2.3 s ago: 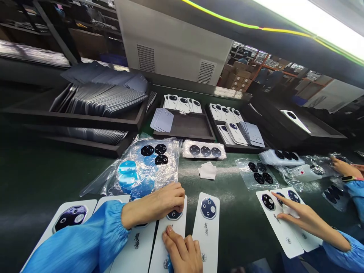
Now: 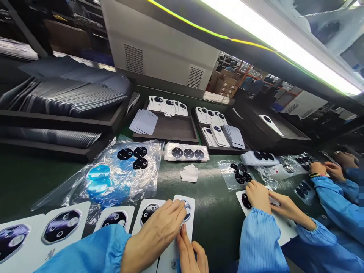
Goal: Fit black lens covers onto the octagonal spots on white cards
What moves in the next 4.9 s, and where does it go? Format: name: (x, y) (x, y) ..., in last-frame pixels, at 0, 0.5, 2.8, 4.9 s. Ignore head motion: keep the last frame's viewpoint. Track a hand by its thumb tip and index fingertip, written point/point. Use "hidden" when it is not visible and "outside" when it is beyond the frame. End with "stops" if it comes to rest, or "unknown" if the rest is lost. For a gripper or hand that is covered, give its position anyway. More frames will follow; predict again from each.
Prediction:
left hand: (172, 215)/(184, 213) (180, 197)/(187, 198) (75, 267)/outside outside
right hand: (183, 246)/(173, 230) (210, 206)/(198, 206) (186, 230)/(186, 222) (138, 166)/(137, 156)

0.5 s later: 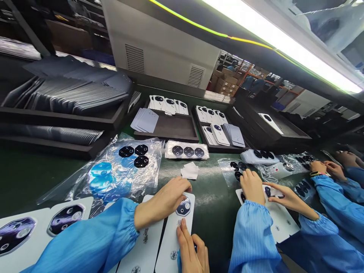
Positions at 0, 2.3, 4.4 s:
left hand: (180, 193)/(187, 195) (80, 254)/(88, 269) outside/(48, 262)
right hand: (210, 202)/(197, 202) (185, 222)/(186, 215) (139, 164)/(137, 153)

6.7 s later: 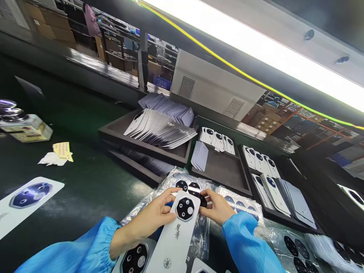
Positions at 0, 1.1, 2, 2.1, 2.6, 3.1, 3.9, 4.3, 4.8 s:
black lens cover: (202, 200) (201, 200) (202, 201) (201, 201) (203, 199) (210, 194) (210, 197) (201, 202) (185, 208)
right hand: (200, 210)/(198, 198) (199, 209)/(198, 198) (199, 209)/(198, 197) (200, 209)/(198, 197) (201, 206)/(201, 196) (208, 199)/(208, 188) (209, 203)/(208, 189) (202, 209)/(199, 195) (188, 218)/(184, 200)

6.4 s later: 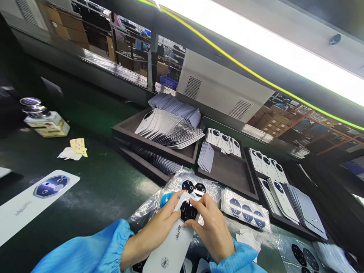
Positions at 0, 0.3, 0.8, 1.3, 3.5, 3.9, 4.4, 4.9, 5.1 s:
white card with octagonal camera spot: (175, 237) (172, 239) (170, 242) (171, 244) hidden hidden hidden hidden hidden
white card with octagonal camera spot: (138, 268) (138, 268) (138, 268) (138, 268) (138, 268) outside outside (161, 247) (162, 246)
black lens cover: (189, 211) (187, 215) (187, 219) (187, 218) hidden hidden hidden hidden hidden
left hand: (182, 210)/(185, 190) (182, 206)/(185, 194) (187, 210)/(188, 200) (190, 209)/(188, 201) outside/(154, 241) outside/(157, 247) (143, 266)/(161, 218) (168, 223)/(176, 205) (170, 222)/(176, 206)
right hand: (187, 217)/(188, 200) (185, 220)/(187, 204) (180, 231)/(187, 209) (195, 216)/(193, 215) (204, 156)/(207, 157) (186, 195)/(186, 183) stops

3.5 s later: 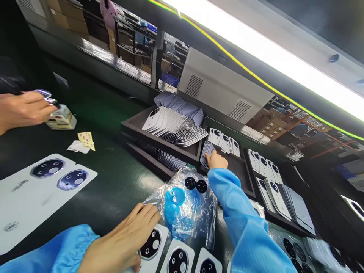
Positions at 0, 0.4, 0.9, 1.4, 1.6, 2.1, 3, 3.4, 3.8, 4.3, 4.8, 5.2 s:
white card with octagonal camera spot: (148, 256) (146, 265) (155, 256) (171, 234) stops
black lens cover: (191, 183) (191, 183) (191, 184) (192, 185) (193, 186) (200, 192) (204, 202) (203, 202) (203, 202) (202, 202) (191, 207) (181, 211)
left hand: (126, 261)/(160, 230) (130, 269)/(164, 236) (154, 249)/(168, 210) (176, 214)/(181, 199) (177, 213)/(181, 200) (174, 214)/(182, 199) (176, 215)/(180, 201) (175, 216)/(181, 203) (173, 216)/(182, 202) (174, 216)/(181, 202) (173, 216)/(181, 202) (171, 219)/(182, 201)
right hand: (207, 154)/(209, 156) (189, 191)/(189, 179) (189, 191)/(188, 180) (190, 191)/(188, 180) (191, 192)/(190, 181) (200, 198)/(198, 187) (206, 207)/(203, 195) (205, 208)/(202, 196) (204, 208)/(203, 195) (203, 209)/(201, 195) (194, 216)/(190, 199) (186, 222)/(180, 203)

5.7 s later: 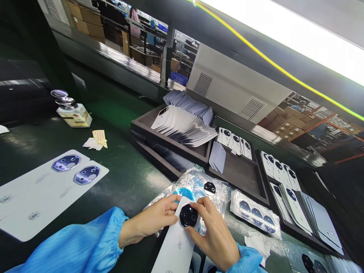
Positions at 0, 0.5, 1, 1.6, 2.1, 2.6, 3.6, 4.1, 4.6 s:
white card with octagonal camera spot: (179, 243) (178, 243) (178, 245) (179, 245) (179, 245) (176, 243) (170, 229) (169, 231) (170, 235)
black lens cover: (188, 216) (189, 217) (189, 218) (189, 218) (189, 217) (187, 216) (182, 212) stops
left hand: (180, 223)/(189, 205) (180, 224)/(189, 207) (181, 225)/(191, 206) (183, 225)/(192, 207) (184, 224)/(192, 206) (187, 216)/(192, 203) (179, 207)/(184, 200) unknown
right hand: (192, 227)/(188, 207) (192, 227)/(188, 209) (192, 229)/(188, 210) (194, 229)/(188, 210) (194, 228)/(188, 207) (190, 225)/(187, 205) (182, 221)/(180, 202) (179, 222)/(179, 202) unknown

